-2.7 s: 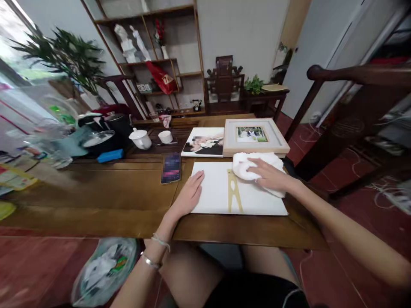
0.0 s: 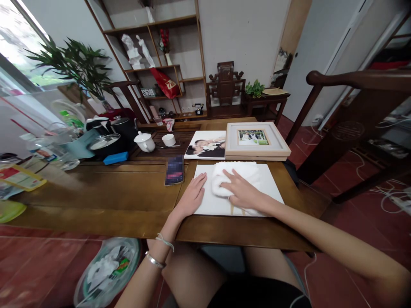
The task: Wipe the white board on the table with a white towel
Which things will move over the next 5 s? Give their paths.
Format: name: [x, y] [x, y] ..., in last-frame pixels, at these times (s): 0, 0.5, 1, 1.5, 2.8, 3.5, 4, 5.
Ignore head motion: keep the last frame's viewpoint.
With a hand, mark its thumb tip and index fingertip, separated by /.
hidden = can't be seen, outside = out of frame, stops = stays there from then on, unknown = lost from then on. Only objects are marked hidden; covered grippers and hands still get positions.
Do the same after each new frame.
white towel: [235, 181] [228, 184] [228, 203] [235, 191] [269, 190] [262, 175] [264, 182] [259, 176]
right hand: [233, 196]/[218, 188] [224, 198]/[211, 192] [222, 227]/[216, 227] [235, 207]/[219, 203] [275, 211]/[255, 204] [264, 192]/[247, 187] [268, 198]/[252, 195] [261, 192]/[245, 188]

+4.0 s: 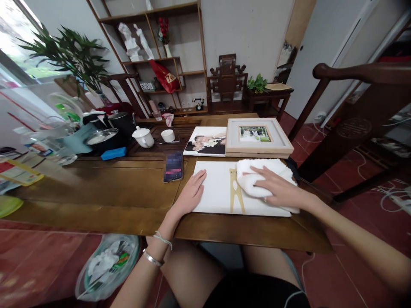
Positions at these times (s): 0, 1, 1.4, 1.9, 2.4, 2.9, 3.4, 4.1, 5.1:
white towel: [265, 180] [260, 174] [266, 190] [271, 199] [257, 173] [246, 189] [244, 178] [213, 166] [226, 197]
right hand: [269, 197]/[252, 193] [262, 190]/[246, 185] [274, 208]/[254, 203] [262, 226]/[256, 224] [236, 181]/[234, 177] [239, 208]/[231, 207] [231, 188]/[227, 185] [197, 167]/[199, 169] [214, 223]/[206, 215]

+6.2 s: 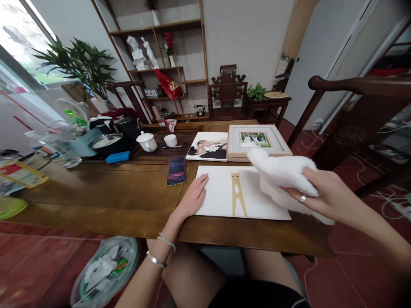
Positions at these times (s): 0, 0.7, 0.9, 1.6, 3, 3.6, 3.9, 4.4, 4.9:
white towel: [286, 177] [281, 209] [270, 190] [263, 180] [257, 195] [255, 200] [253, 192] [243, 176] [239, 186]
right hand: [285, 189]/[291, 191] [291, 238]/[262, 233] [275, 208]/[253, 204] [261, 197]/[251, 193] [260, 215]/[242, 210] [253, 223]/[235, 216] [251, 209]/[240, 205] [231, 187]/[225, 183] [236, 200]/[223, 194]

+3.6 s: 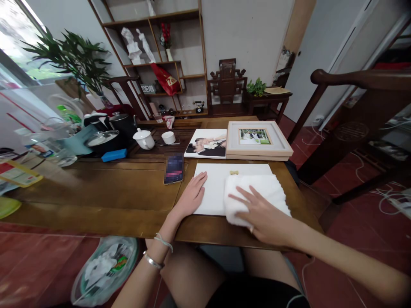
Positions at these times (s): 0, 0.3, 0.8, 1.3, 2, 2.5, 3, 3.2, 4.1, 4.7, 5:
white towel: [254, 198] [252, 191] [243, 174] [238, 184] [232, 186] [228, 206] [217, 167] [220, 167] [265, 176] [268, 191] [259, 178]
right hand: [253, 223]/[234, 215] [251, 208]/[239, 204] [230, 185]/[224, 181] [236, 199]/[222, 192] [226, 202]/[213, 193] [222, 233]/[210, 227] [203, 171]/[202, 171] [208, 172]/[206, 171] [254, 189]/[250, 184] [266, 209]/[255, 203] [258, 196]/[242, 190]

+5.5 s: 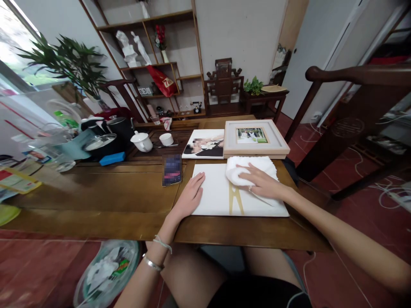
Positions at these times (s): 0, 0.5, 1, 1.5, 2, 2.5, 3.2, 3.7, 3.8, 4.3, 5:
white towel: [251, 173] [252, 207] [239, 173] [235, 180] [231, 208] [224, 180] [218, 170] [246, 169] [260, 172] [264, 187] [256, 179]
right hand: [249, 186]/[235, 181] [263, 238]/[239, 235] [236, 187]/[222, 181] [232, 194]/[219, 188] [227, 239]/[211, 232] [216, 199]/[204, 190] [204, 174]/[202, 173] [240, 176]/[232, 171] [258, 178]/[247, 172] [270, 208]/[253, 204] [255, 197]/[240, 190]

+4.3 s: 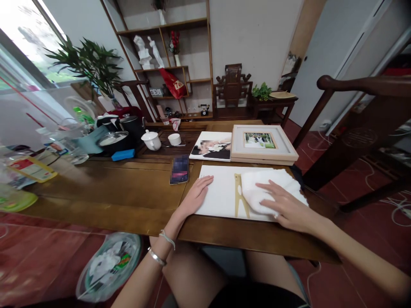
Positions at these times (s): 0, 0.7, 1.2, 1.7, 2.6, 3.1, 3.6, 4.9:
white towel: [271, 192] [263, 183] [250, 178] [229, 191] [217, 170] [253, 178] [295, 177] [276, 199]
right hand: [276, 213]/[259, 208] [261, 201]/[247, 193] [245, 190]/[233, 182] [222, 209]/[211, 201] [203, 175]/[201, 174] [251, 189]/[243, 186] [288, 194]/[269, 194] [280, 223]/[265, 218]

